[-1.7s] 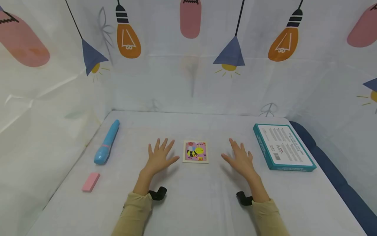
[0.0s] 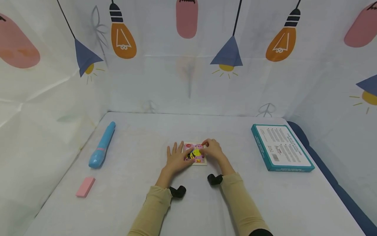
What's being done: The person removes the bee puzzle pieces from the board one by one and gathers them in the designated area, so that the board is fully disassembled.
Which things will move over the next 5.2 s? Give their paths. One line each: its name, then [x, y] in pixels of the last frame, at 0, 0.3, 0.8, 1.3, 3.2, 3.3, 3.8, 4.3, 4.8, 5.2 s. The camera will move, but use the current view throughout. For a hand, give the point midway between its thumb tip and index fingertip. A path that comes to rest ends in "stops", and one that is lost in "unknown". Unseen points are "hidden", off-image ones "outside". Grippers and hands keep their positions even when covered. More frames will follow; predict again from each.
pink corner puzzle piece: [201, 147] [201, 147] [200, 147] [200, 147] [244, 147] [245, 148] stops
right hand: [202, 149] [201, 149] [202, 150] [201, 149] [249, 146] [250, 146] [250, 149] [239, 139] [220, 139] [205, 143]

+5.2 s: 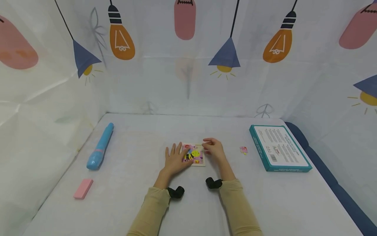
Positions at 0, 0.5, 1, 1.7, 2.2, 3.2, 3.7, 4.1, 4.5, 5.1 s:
pink edge puzzle piece: [193, 147] [193, 147] [193, 148] [192, 147] [202, 143] [230, 147] [234, 148] stops
right hand: [204, 143] [196, 150] [196, 150] [195, 148] [206, 142] [236, 147] [240, 148] [240, 148] [240, 146] [222, 142]

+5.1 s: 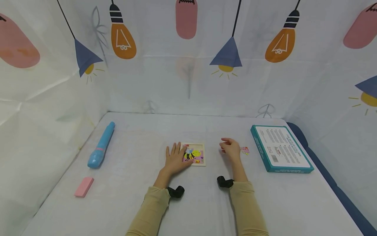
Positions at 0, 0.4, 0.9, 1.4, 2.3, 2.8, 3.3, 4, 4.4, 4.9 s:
pink corner puzzle piece with red mark: [187, 147] [187, 147] [187, 147] [186, 148] [187, 146] [189, 144] [195, 142] [217, 144] [227, 145] [228, 147]
right hand: [223, 142] [211, 143] [193, 148] [188, 152] [188, 149] [188, 148] [196, 143] [218, 144] [230, 145] [231, 146]

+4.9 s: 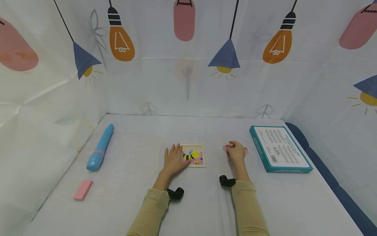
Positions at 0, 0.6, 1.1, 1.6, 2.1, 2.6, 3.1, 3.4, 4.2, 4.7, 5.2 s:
yellow bee face puzzle piece: [198, 155] [198, 155] [198, 155] [198, 155] [198, 154] [199, 152] [213, 149] [220, 150] [242, 154] [245, 157] [245, 157]
right hand: [230, 146] [218, 145] [207, 148] [200, 155] [200, 156] [202, 151] [216, 149] [224, 149] [247, 153] [251, 157] [242, 147]

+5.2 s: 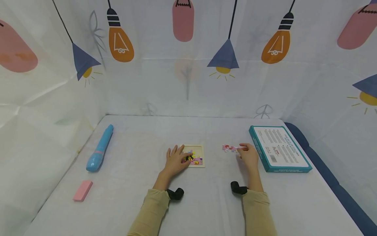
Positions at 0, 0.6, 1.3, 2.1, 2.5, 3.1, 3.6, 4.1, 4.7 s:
striped bee body puzzle piece: [192, 156] [192, 156] [192, 156] [192, 155] [191, 154] [205, 150] [219, 153] [231, 155] [236, 157]
right hand: [242, 147] [221, 145] [197, 153] [193, 157] [193, 155] [207, 149] [222, 152] [235, 155] [240, 157]

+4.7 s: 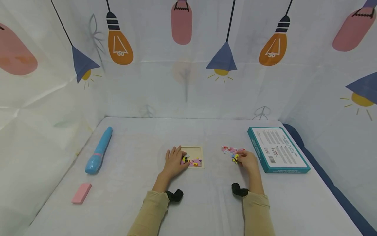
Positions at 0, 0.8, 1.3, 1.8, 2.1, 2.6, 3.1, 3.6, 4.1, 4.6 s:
bee tail puzzle piece: [185, 159] [185, 159] [185, 159] [185, 159] [184, 158] [185, 157] [190, 151] [210, 151] [224, 157] [227, 157]
right hand: [239, 158] [224, 148] [203, 149] [190, 156] [186, 157] [186, 158] [192, 151] [213, 151] [228, 158] [232, 158]

